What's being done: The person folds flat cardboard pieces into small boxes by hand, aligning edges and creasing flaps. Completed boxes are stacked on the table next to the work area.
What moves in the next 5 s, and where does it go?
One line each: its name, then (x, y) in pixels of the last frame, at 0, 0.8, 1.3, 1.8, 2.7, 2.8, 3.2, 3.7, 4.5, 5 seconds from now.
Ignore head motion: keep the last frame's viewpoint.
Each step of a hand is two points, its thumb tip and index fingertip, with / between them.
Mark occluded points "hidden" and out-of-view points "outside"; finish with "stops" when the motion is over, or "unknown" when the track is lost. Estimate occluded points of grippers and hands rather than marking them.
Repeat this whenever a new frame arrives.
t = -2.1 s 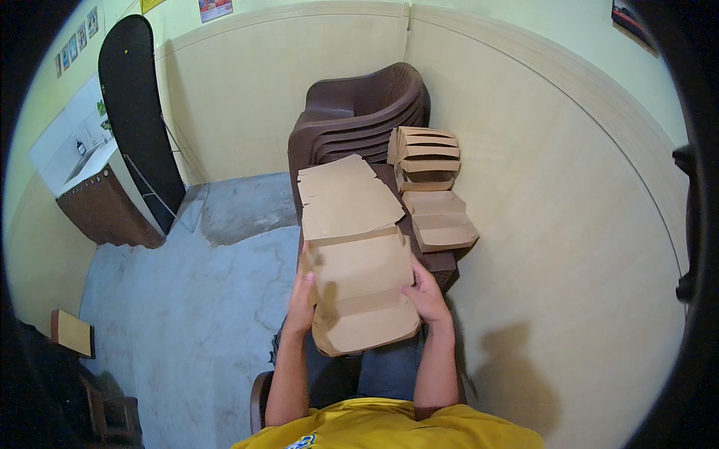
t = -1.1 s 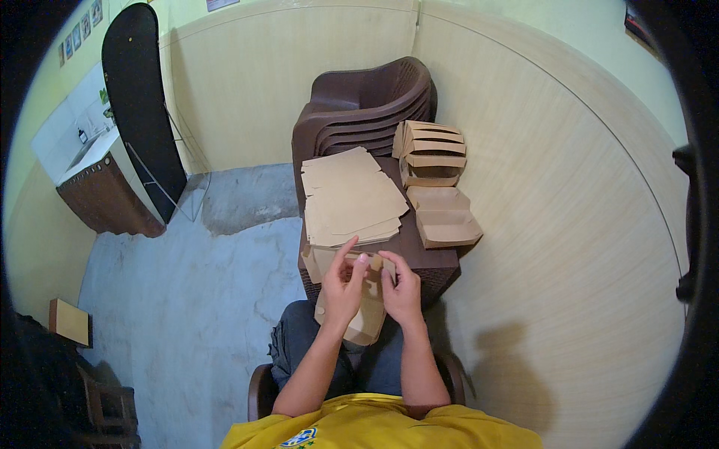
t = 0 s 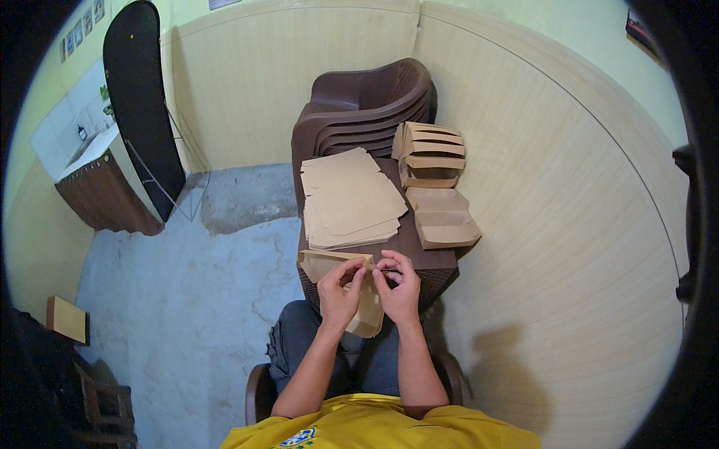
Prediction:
brown cardboard clamshell box: (351, 292) (356, 297) (347, 299) (346, 300) (361, 257) (360, 260) (374, 294) (387, 285) (373, 252) (355, 251)
left hand: (362, 269)/(360, 259) (365, 272)/(364, 263) (364, 272)/(361, 265) (364, 270)/(362, 265) (383, 312)/(393, 301) (379, 306)/(388, 293) (369, 277)/(370, 253) (353, 278)/(358, 255) (355, 285)/(352, 279) (369, 279)/(364, 275)
right hand: (375, 271)/(383, 252) (372, 275)/(383, 262) (372, 274)/(374, 268) (368, 276)/(368, 266) (399, 269)/(409, 241) (402, 269)/(409, 244) (396, 271)/(394, 257) (372, 295)/(377, 279) (389, 274)/(384, 264) (389, 274)/(391, 264)

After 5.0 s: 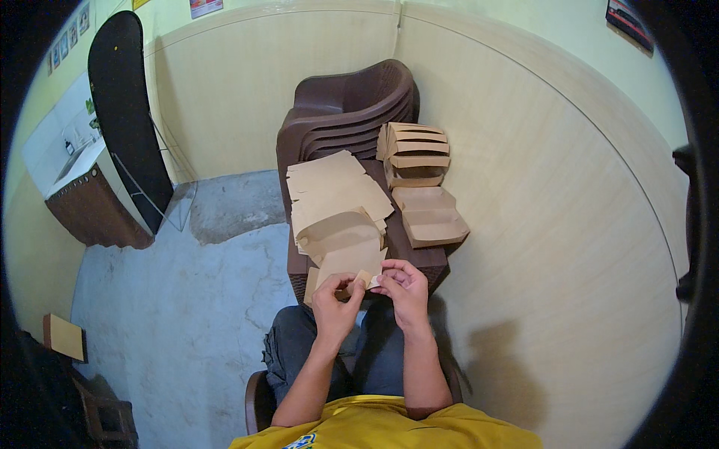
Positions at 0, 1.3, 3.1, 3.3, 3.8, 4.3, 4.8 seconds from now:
brown cardboard clamshell box: (344, 254) (334, 258) (322, 284) (321, 289) (326, 305) (342, 316) (350, 318)
left hand: (359, 281)/(355, 277) (375, 287)/(367, 275) (368, 283)/(364, 277) stops

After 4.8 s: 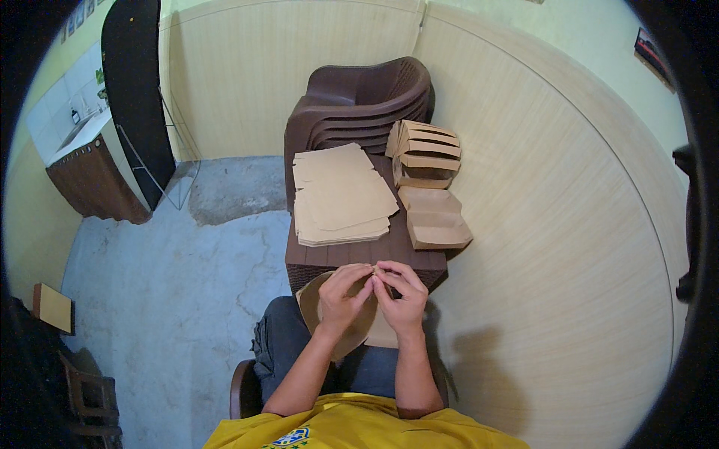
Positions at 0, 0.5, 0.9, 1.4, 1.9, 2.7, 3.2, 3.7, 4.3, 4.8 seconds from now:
brown cardboard clamshell box: (346, 314) (350, 288) (355, 282) (358, 288) (358, 281) (396, 257) (439, 200) (435, 218) (430, 214) (434, 221)
left hand: (370, 278)/(367, 268) (307, 251)/(301, 246) (319, 254)/(323, 249) (323, 262)/(316, 247) (349, 280)/(349, 264) (359, 263)/(344, 228) (416, 204)/(404, 185) (422, 242)/(413, 213) (420, 251)/(403, 231) (423, 263)/(415, 234)
right hand: (374, 278)/(377, 269) (392, 300)/(400, 262) (392, 277)/(388, 269) (394, 277)/(383, 274) (391, 281)/(411, 248) (424, 257)/(433, 236) (457, 229)/(462, 215) (434, 246)/(438, 240) (438, 246)/(443, 245) (440, 232)/(449, 205)

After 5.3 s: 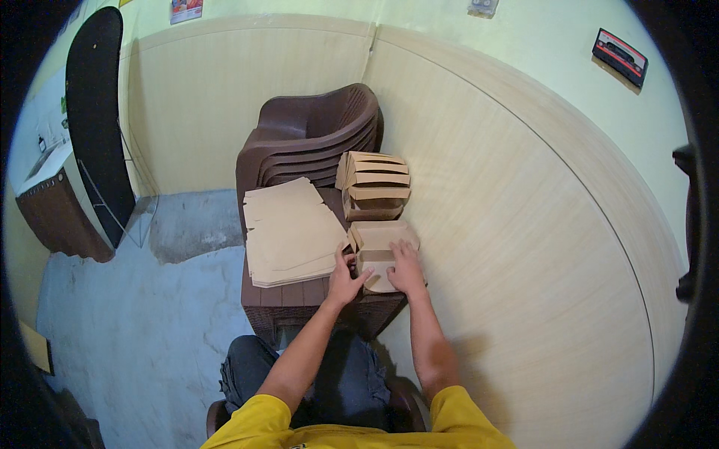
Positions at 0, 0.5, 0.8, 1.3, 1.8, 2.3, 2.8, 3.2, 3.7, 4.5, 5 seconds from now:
brown cardboard clamshell box: (384, 255) (375, 261) (378, 242) (373, 244) (379, 258) (379, 255) (373, 257) (380, 253) (376, 238) (383, 257) (388, 246)
brown cardboard clamshell box: hidden (381, 266) (398, 245) (393, 246) (400, 257) (400, 255) (394, 256) (400, 252) (399, 239) hidden hidden
left hand: (371, 271)/(353, 246) (344, 280)/(332, 253) (327, 247)/(316, 233) (377, 247)/(359, 218) (390, 260)/(391, 243) (395, 257)/(389, 246) (399, 262)/(400, 257) (401, 271)/(402, 262) (411, 274)/(404, 260) (372, 296)/(358, 266) (365, 292)/(353, 255)
right hand: (391, 269)/(395, 240) (404, 272)/(409, 254) (407, 270)/(411, 249) (394, 282)/(402, 255) (392, 275)/(406, 250) (399, 277)/(416, 254) (405, 278)/(415, 258) (408, 276)/(414, 254) (389, 287)/(422, 248) (399, 262)/(410, 244) (385, 275)/(394, 264)

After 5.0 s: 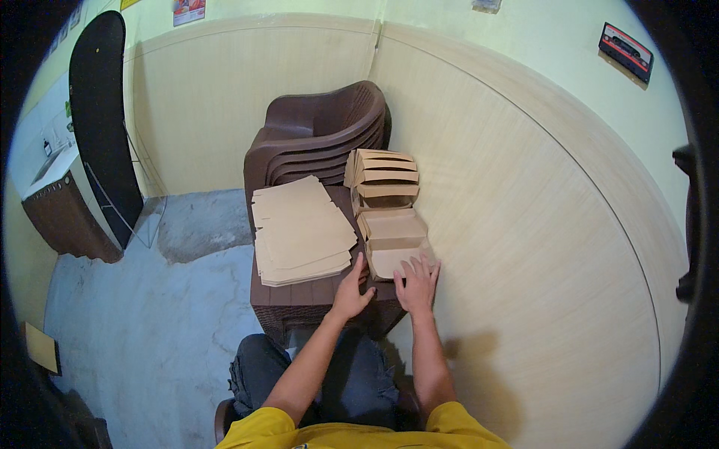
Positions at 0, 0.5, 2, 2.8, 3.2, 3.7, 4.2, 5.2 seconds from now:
left hand: (374, 290)/(363, 253) (379, 289)/(367, 252) (289, 275)/(286, 258) (271, 273)/(269, 254) (269, 258)/(266, 254) (273, 256)/(268, 255) (270, 259)/(263, 243) (272, 261)/(278, 253)
right hand: (394, 273)/(404, 262) (390, 282)/(399, 266) (323, 270)/(322, 259) (329, 268)/(338, 258) (333, 264)/(360, 244) (317, 270)/(315, 243) (309, 270)/(310, 247) (276, 278)/(292, 254)

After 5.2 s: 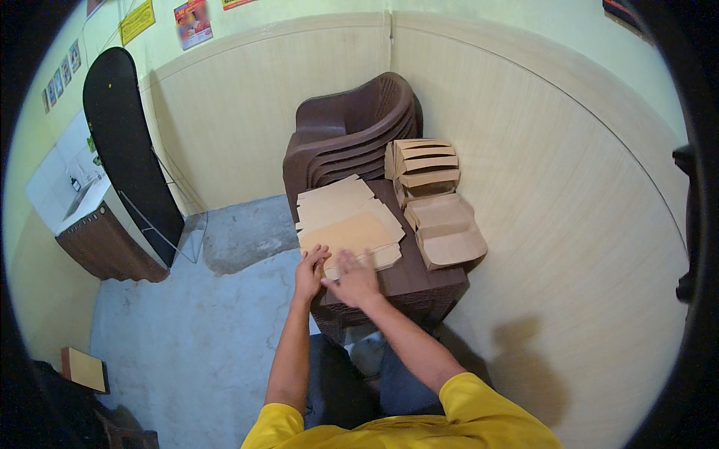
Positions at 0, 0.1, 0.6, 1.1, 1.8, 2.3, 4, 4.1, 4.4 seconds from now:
flat die-cut cardboard sheet: (348, 224) (348, 225) (345, 224) (349, 227) (350, 229) (350, 238) (338, 233) stops
left hand: (323, 261)/(328, 253) (321, 259)/(325, 250) (324, 258)/(310, 241) (340, 270)/(310, 241) (328, 270)/(322, 261) (333, 278)/(322, 277) (350, 262)/(348, 246) stops
right hand: (329, 277)/(343, 252) (318, 285)/(328, 260) (369, 259)/(388, 235) (377, 256)/(394, 234) (384, 260)/(412, 227) (396, 256)/(401, 255) (373, 271)/(368, 257) (370, 275)/(362, 262) (361, 274)/(362, 247)

